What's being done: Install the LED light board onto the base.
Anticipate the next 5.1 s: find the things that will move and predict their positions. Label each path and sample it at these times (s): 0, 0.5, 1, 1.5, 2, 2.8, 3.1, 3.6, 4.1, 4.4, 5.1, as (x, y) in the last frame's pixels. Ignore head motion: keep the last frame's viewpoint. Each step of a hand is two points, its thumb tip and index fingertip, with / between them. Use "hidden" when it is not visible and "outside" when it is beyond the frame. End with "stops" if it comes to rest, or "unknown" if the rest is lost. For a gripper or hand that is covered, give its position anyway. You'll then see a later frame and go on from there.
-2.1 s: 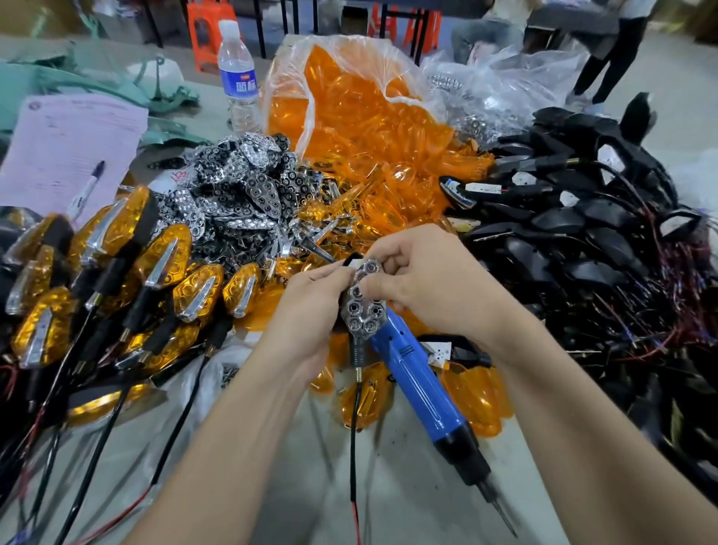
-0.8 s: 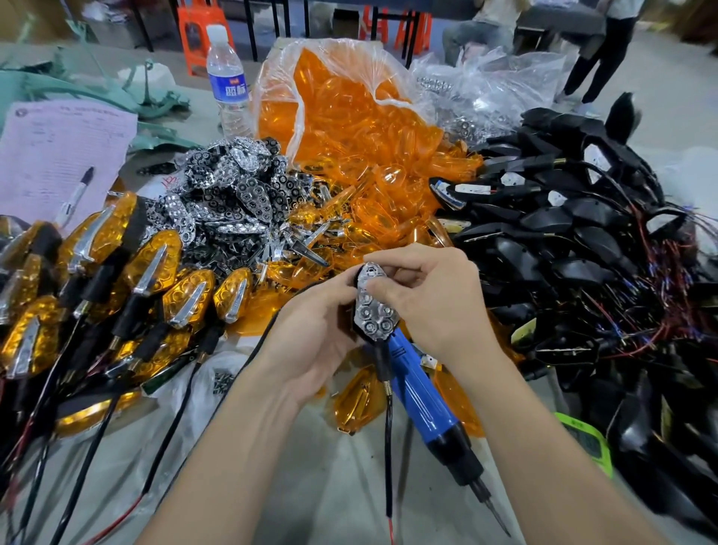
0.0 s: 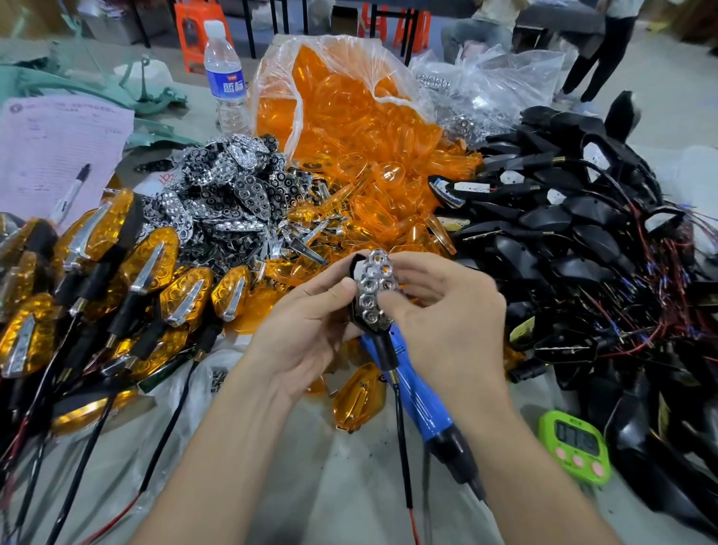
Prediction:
black lamp base with wire: (372, 315) (376, 316) (377, 306) (376, 305) (370, 302) (370, 316) (373, 317) (364, 320) (380, 300) (376, 298) (335, 262)
chrome LED light board: (374, 290) (378, 295) (367, 287) (375, 283) (369, 285) (369, 296) (371, 297) (362, 300) (384, 281) (380, 279) (330, 248)
left hand: (359, 288)/(372, 257) (363, 292)/(379, 265) (356, 288)/(368, 261) (360, 285)/(370, 255) (362, 286)/(371, 249) (366, 265)/(392, 268) (370, 256)/(401, 270) (358, 250)/(385, 262) (392, 308)/(398, 247) (386, 324)/(394, 246) (333, 261)/(339, 239)
right hand: (383, 292)/(379, 263) (394, 288)/(386, 271) (357, 298)/(363, 269) (371, 306)/(370, 294) (382, 288)/(391, 258) (372, 292)/(384, 274) (375, 295)/(384, 273) (360, 286)/(362, 269) (387, 281)/(383, 265) (382, 279)/(379, 264) (353, 342)/(363, 304)

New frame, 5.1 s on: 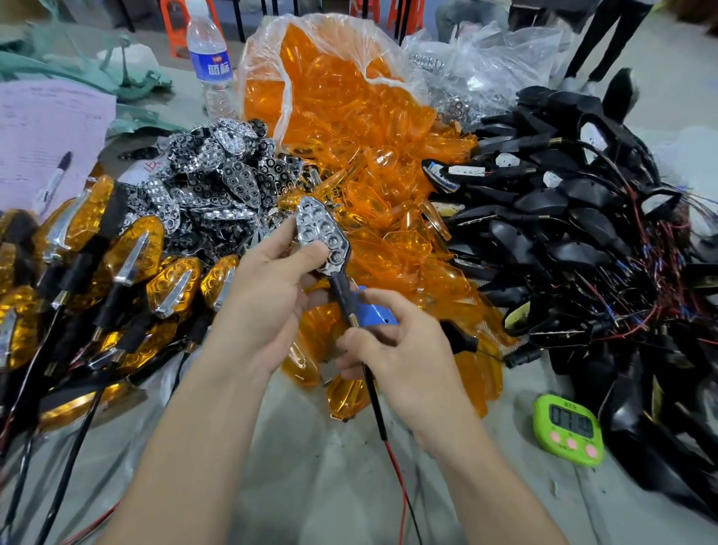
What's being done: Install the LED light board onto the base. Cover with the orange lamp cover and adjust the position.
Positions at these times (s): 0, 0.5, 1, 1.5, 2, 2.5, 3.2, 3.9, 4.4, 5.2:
black lamp base with wire: (326, 249) (324, 245) (335, 249) (324, 254) (322, 255) (323, 257) (335, 280) (335, 302) (302, 312) (326, 314)
chrome LED light board: (321, 235) (318, 231) (332, 236) (316, 239) (316, 240) (318, 243) (332, 263) (331, 288) (298, 301) (324, 300)
orange lamp cover with chrome strip: (349, 392) (349, 392) (349, 392) (349, 392) (349, 392) (349, 392) (349, 392) (349, 392) (344, 386) (363, 309)
left hand: (324, 248)/(330, 225) (323, 247)/(333, 227) (333, 259)/(340, 217) (342, 238)/(320, 176) (345, 236)/(325, 170) (342, 247)/(332, 192) (331, 279)/(342, 221) (339, 325)/(342, 259) (308, 325)/(295, 284) (337, 330)/(338, 274)
right hand: (346, 331)/(356, 292) (357, 331)/(347, 344) (354, 339)/(345, 351) (357, 341)/(348, 349) (353, 341)/(346, 353) (350, 346)/(342, 333) (338, 250)/(323, 228) (356, 286)/(339, 266) (350, 380)/(330, 376) (362, 299)/(368, 272)

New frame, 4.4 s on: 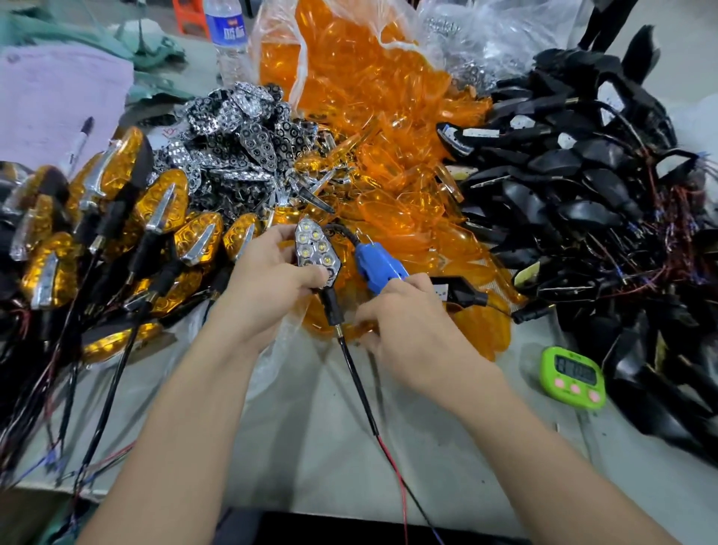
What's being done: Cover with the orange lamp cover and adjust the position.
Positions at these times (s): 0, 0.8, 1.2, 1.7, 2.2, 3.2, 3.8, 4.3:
black lamp base with wire: (320, 263) (343, 264) (345, 267) (353, 269) (354, 259) (365, 254) (395, 249) (389, 256)
chrome LED light board: (316, 252) (341, 251) (336, 245) hidden hidden hidden hidden hidden
orange lamp cover with chrome strip: (361, 324) (382, 247) (366, 256) (364, 243) (371, 248) (362, 240) (380, 248) (378, 256)
left hand: (325, 276)/(313, 236) (353, 280)/(355, 226) (345, 283)/(354, 226) (370, 277)/(368, 221) (349, 296)/(365, 226) (351, 236)/(362, 213) (351, 237)/(369, 224) (347, 236)/(356, 222)
right hand: (365, 328)/(346, 324) (378, 248)/(384, 222) (350, 262)/(374, 265) (354, 246)/(360, 250) (358, 252)/(374, 276) (370, 248)/(370, 226) (375, 269)/(387, 224) (352, 253)/(359, 231)

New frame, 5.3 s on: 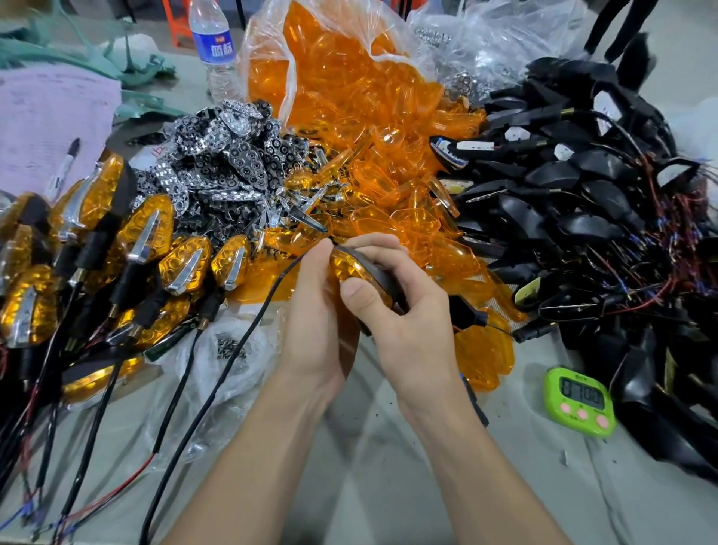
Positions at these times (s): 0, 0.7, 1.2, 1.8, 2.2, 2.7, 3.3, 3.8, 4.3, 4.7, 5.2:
black lamp base with wire: (378, 276) (369, 269) (388, 266) (385, 278) (384, 269) (377, 268) (376, 295) (370, 304) (367, 283) (360, 310) (383, 274)
orange lamp cover with chrome strip: (359, 278) (349, 267) (371, 257) (367, 265) (364, 263) (357, 265) (367, 273) (364, 285) (347, 293) (354, 296) (397, 293)
left hand: (332, 238)/(394, 244) (342, 240)/(383, 243) (396, 305)/(369, 196) (384, 314)/(374, 213) (377, 315)/(374, 215) (369, 302)/(361, 200) (343, 234)/(378, 222) (360, 223)/(390, 265) (320, 233)/(359, 259) (360, 251)/(379, 276) (355, 293)/(379, 249)
right hand: (343, 284)/(345, 255) (342, 274)/(330, 246) (394, 255)/(364, 241) (386, 267)/(371, 243) (380, 264)/(368, 236) (366, 257)/(354, 231) (348, 284)/(345, 283) (343, 280)/(329, 280) (348, 288)/(331, 269) (344, 311)/(346, 311) (385, 318)/(382, 260)

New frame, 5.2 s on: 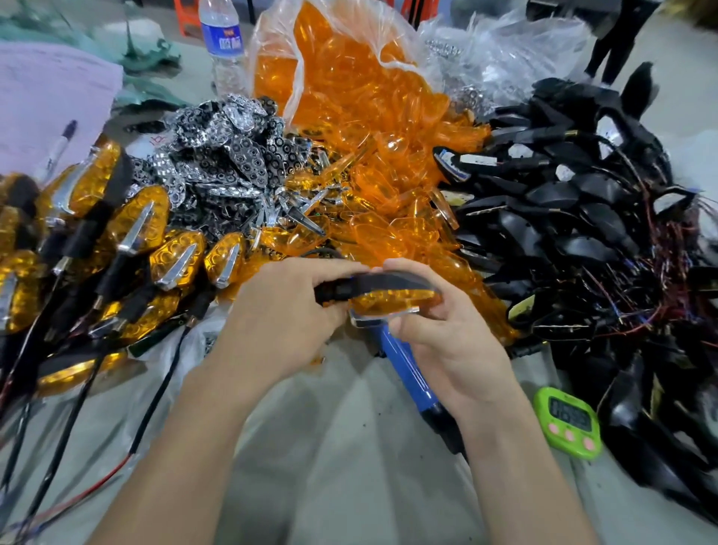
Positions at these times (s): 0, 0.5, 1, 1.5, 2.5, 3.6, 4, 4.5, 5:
black lamp base with wire: (379, 283) (384, 295) (412, 260) (386, 266) (369, 263) (361, 267) (358, 261) (408, 246) (405, 256)
orange lamp cover with chrome strip: (393, 303) (398, 316) (403, 280) (379, 290) (361, 286) (350, 280) (367, 280) (417, 222) (411, 237)
left hand: (349, 301)/(377, 258) (393, 345)/(406, 270) (364, 261)/(361, 247) (375, 263)/(404, 250) (356, 246)/(383, 237) (346, 243)/(365, 257) (347, 219)/(371, 270) (412, 282)/(415, 199) (410, 277)/(406, 223)
right hand: (379, 329)/(379, 268) (384, 344)/(389, 274) (377, 280)/(390, 256) (348, 294)/(357, 251) (340, 275)/(342, 238) (352, 300)/(362, 256) (364, 298)/(366, 262) (452, 198)/(417, 256) (416, 261)/(405, 244)

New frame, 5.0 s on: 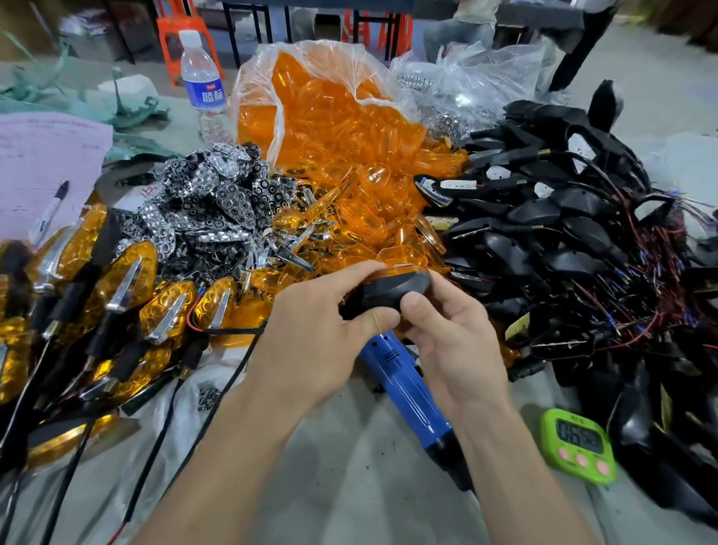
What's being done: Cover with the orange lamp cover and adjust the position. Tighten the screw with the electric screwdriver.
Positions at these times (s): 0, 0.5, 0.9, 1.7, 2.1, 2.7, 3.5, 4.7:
black lamp base with wire: (390, 290) (381, 276) (211, 239) (141, 295) (169, 296) (296, 291) (302, 307) (236, 291)
orange lamp cover with chrome strip: (395, 271) (371, 260) (306, 272) (168, 296) (196, 307) hidden hidden hidden
small screw: hidden hidden hidden hidden (234, 365) (342, 340) (340, 297) hidden
blue electric screwdriver: (413, 396) (413, 396) (413, 396) (413, 396) (413, 396) (413, 396) (413, 396) (393, 389)
left hand: (397, 312)/(388, 258) (374, 296)/(379, 234) (241, 252)/(232, 257) (156, 295)/(161, 318) (191, 306)/(193, 313) (314, 308)/(312, 304) (325, 320)/(319, 299) (259, 310)/(264, 315)
right hand: (402, 294)/(390, 277) (381, 245)/(393, 223) (282, 243)/(273, 253) (223, 394)/(222, 391) (238, 380)/(232, 388) (341, 343)/(351, 352) (344, 297)/(336, 298) (374, 369)/(398, 346)

